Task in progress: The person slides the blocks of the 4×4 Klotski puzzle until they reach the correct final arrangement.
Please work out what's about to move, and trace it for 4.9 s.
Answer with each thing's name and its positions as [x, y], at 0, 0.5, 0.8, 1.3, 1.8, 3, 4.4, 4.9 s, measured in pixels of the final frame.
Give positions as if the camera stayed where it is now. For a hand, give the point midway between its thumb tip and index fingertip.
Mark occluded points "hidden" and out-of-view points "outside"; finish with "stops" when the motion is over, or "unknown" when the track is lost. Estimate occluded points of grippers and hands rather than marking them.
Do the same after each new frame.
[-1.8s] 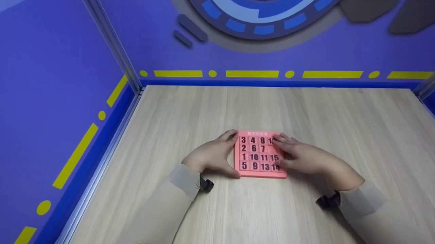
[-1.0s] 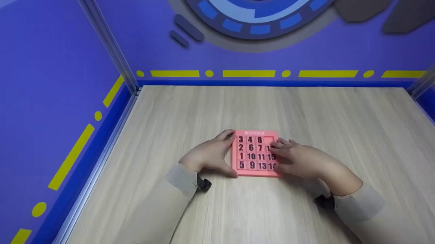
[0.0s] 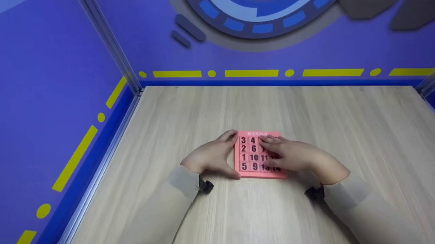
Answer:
pink number 8 tile: [263, 141] [272, 141] [272, 141] hidden hidden hidden hidden [272, 141]
pink number 4 tile: [253, 140] [253, 140] [253, 140] [253, 140] [254, 141] [263, 141] hidden hidden
pink number 3 tile: [243, 140] [243, 140] [243, 140] [243, 140] [243, 140] [243, 140] [252, 141] [253, 140]
right hand: [263, 154] [269, 153] [270, 152] [259, 151] [259, 154] [263, 146] [257, 150] [252, 156]

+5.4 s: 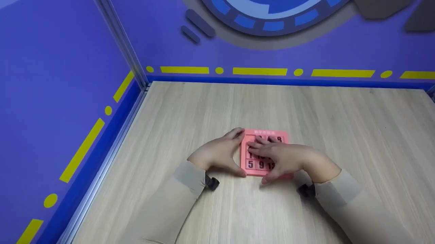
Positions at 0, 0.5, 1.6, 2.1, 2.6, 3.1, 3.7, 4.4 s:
right hand: [256, 167] [256, 159] [257, 166] [258, 170] [258, 165] [256, 173] [259, 182] [260, 176]

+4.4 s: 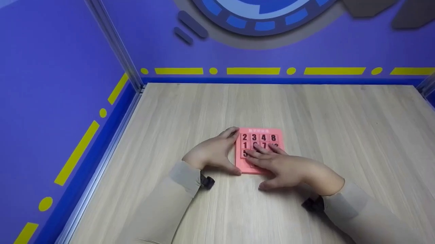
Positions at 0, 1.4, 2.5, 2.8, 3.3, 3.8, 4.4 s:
pink number 9 tile: hidden [255, 163] [247, 162] stops
pink number 13 tile: hidden hidden hidden hidden [266, 163] [261, 164] [256, 163]
right hand: [255, 174] [262, 180] [259, 183] [259, 182] [275, 181] [272, 182] [267, 181]

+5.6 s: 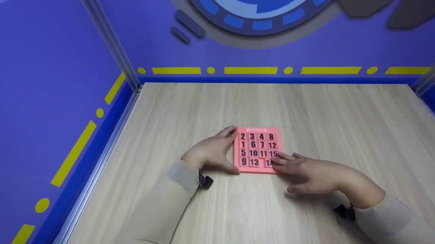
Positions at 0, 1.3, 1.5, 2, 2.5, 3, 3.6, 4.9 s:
pink number 12 tile: [272, 145] [272, 145] [272, 145] [272, 145] [272, 146] [272, 147] [273, 154] [273, 154]
pink number 15 tile: [273, 154] [273, 155] [273, 157] [274, 163] stops
right hand: [281, 180] [278, 174] [278, 176] [279, 183] [279, 164] [277, 164] [279, 171] [274, 155]

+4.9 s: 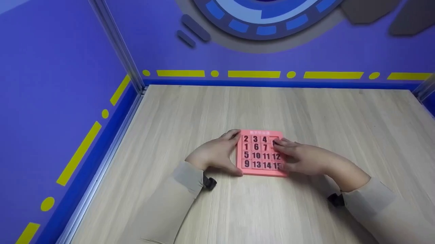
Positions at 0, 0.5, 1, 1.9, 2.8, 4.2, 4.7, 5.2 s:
pink number 4 tile: [264, 140] [264, 140] [264, 140] [267, 139] [274, 140] hidden hidden hidden
pink number 3 tile: [256, 139] [256, 139] [256, 139] [256, 139] [256, 139] [257, 139] [261, 139] [265, 139]
right hand: [277, 158] [278, 163] [273, 149] [269, 152] [277, 152] [261, 151] [265, 152] [268, 152]

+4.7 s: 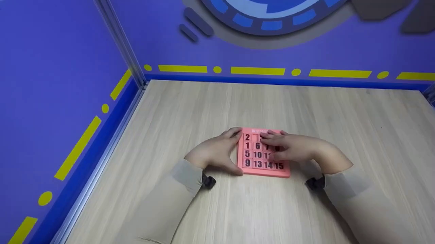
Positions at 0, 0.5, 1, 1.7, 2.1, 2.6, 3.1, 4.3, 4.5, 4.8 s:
pink number 2 tile: [247, 137] [247, 137] [247, 137] [248, 137] [248, 137] [250, 137] [256, 138] hidden hidden hidden
right hand: [266, 151] [269, 151] [266, 148] [254, 154] [256, 156] [258, 156] [264, 155] [255, 166] stops

